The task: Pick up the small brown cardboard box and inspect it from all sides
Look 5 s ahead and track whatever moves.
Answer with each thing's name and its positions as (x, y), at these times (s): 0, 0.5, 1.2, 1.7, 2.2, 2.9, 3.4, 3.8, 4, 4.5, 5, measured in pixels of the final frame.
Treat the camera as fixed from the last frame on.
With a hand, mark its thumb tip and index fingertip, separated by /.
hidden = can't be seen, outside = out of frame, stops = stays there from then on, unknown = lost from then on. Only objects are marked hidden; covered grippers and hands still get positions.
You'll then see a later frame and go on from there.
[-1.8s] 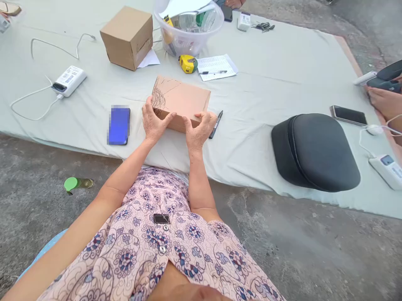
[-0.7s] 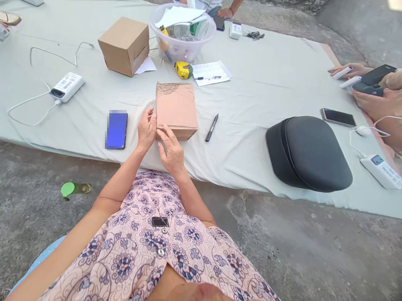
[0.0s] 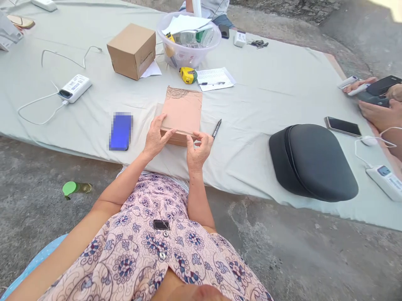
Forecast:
small brown cardboard box with black scribbles: (181, 115) (180, 115) (178, 114) (182, 115) (183, 122) (182, 123) (177, 123) stops
left hand: (176, 131)/(167, 115) (173, 130)/(161, 109) (162, 126)/(160, 114) (170, 137)/(167, 119) (155, 130)/(164, 124) (161, 128)/(164, 124) (168, 132)/(158, 122) (159, 126)/(156, 121) (157, 124)/(155, 120) (176, 131)/(158, 120) (152, 131)/(148, 130)
right hand: (189, 136)/(192, 134) (194, 137)/(189, 135) (169, 144)/(167, 132) (175, 140)/(173, 133) (187, 140)/(185, 135) (201, 139)/(206, 136) (195, 139)/(199, 139) (198, 138)/(198, 137) (200, 138)/(198, 136) (186, 132)/(197, 134) (199, 142)/(199, 143)

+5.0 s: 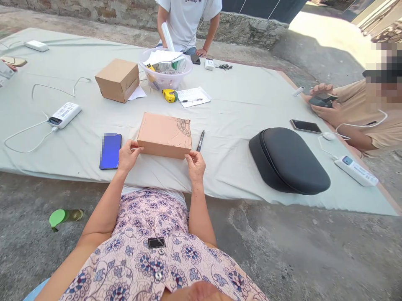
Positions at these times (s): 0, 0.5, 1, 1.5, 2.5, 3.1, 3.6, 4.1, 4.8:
left hand: (142, 147)/(138, 146) (139, 153)/(140, 154) (140, 149)/(137, 149) (149, 147)/(140, 139) (144, 141)/(140, 141) (141, 149)/(141, 146) (166, 151)/(145, 135) (154, 145)/(142, 134) (142, 146)/(143, 140)
right hand: (187, 153)/(187, 154) (184, 159)/(184, 160) (192, 153)/(192, 156) (196, 150)/(197, 151) (194, 151)/(195, 148) (187, 157)/(187, 154) (173, 151)/(195, 143) (190, 150)/(195, 146) (194, 153)/(197, 148)

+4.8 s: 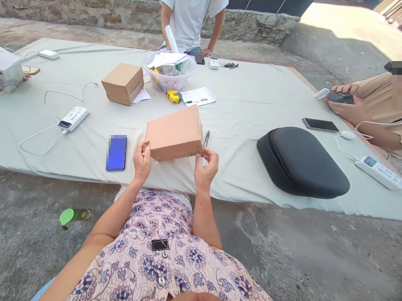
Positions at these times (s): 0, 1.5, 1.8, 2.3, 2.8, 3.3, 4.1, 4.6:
small brown cardboard box with black scribbles: (175, 134) (167, 124) (176, 135) (172, 134) (176, 131) (179, 133) (171, 130) (173, 131)
left hand: (147, 148)/(148, 142) (141, 122)/(147, 120) (145, 143)/(149, 144) (137, 130)/(145, 134) (147, 137)/(150, 129) (154, 140)/(152, 129) (152, 137)/(149, 131) (149, 139)/(147, 133)
right hand: (199, 155)/(202, 149) (183, 151)/(187, 144) (195, 151)/(197, 144) (200, 148)/(197, 143) (195, 152)/(194, 146) (187, 152)/(198, 147) (183, 149)/(195, 140) (185, 149)/(197, 141)

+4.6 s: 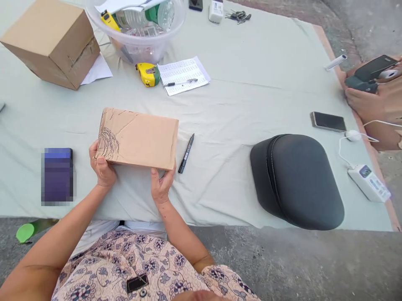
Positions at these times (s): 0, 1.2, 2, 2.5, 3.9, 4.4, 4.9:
small brown cardboard box with black scribbles: (138, 140) (140, 140) (137, 148) (107, 157) (138, 149) (129, 153) (125, 173)
left hand: (98, 159)/(101, 141) (111, 163)/(108, 138) (100, 170)/(109, 153) (79, 173)/(71, 155) (92, 158)/(108, 151) (90, 164)/(98, 144) (89, 192)/(78, 155)
right hand: (152, 169)/(171, 153) (161, 166)/(167, 149) (155, 183)/(167, 162) (107, 185)/(113, 162) (158, 179)/(169, 163) (158, 181)/(162, 169) (165, 175)/(169, 152)

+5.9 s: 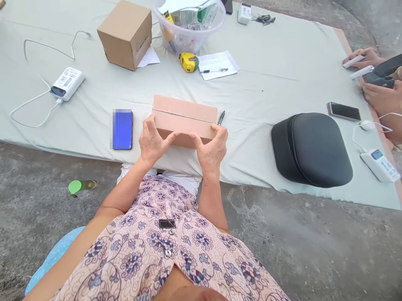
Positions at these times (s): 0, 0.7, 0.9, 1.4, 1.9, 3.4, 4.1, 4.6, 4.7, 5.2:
left hand: (180, 133)/(155, 115) (162, 126)/(148, 108) (164, 127)/(151, 107) (166, 129)/(151, 121) (166, 128)/(150, 116) (165, 127)/(152, 112) (162, 134)/(151, 115) (164, 130)/(154, 112) (163, 130)/(152, 112) (162, 132)/(144, 111)
right hand: (192, 132)/(210, 126) (194, 137)/(212, 127) (197, 137)/(229, 119) (195, 136)/(209, 124) (193, 132)/(207, 128) (197, 135)/(207, 128) (195, 141)/(205, 130) (196, 137)/(204, 128) (196, 137)/(205, 127) (190, 138)/(202, 127)

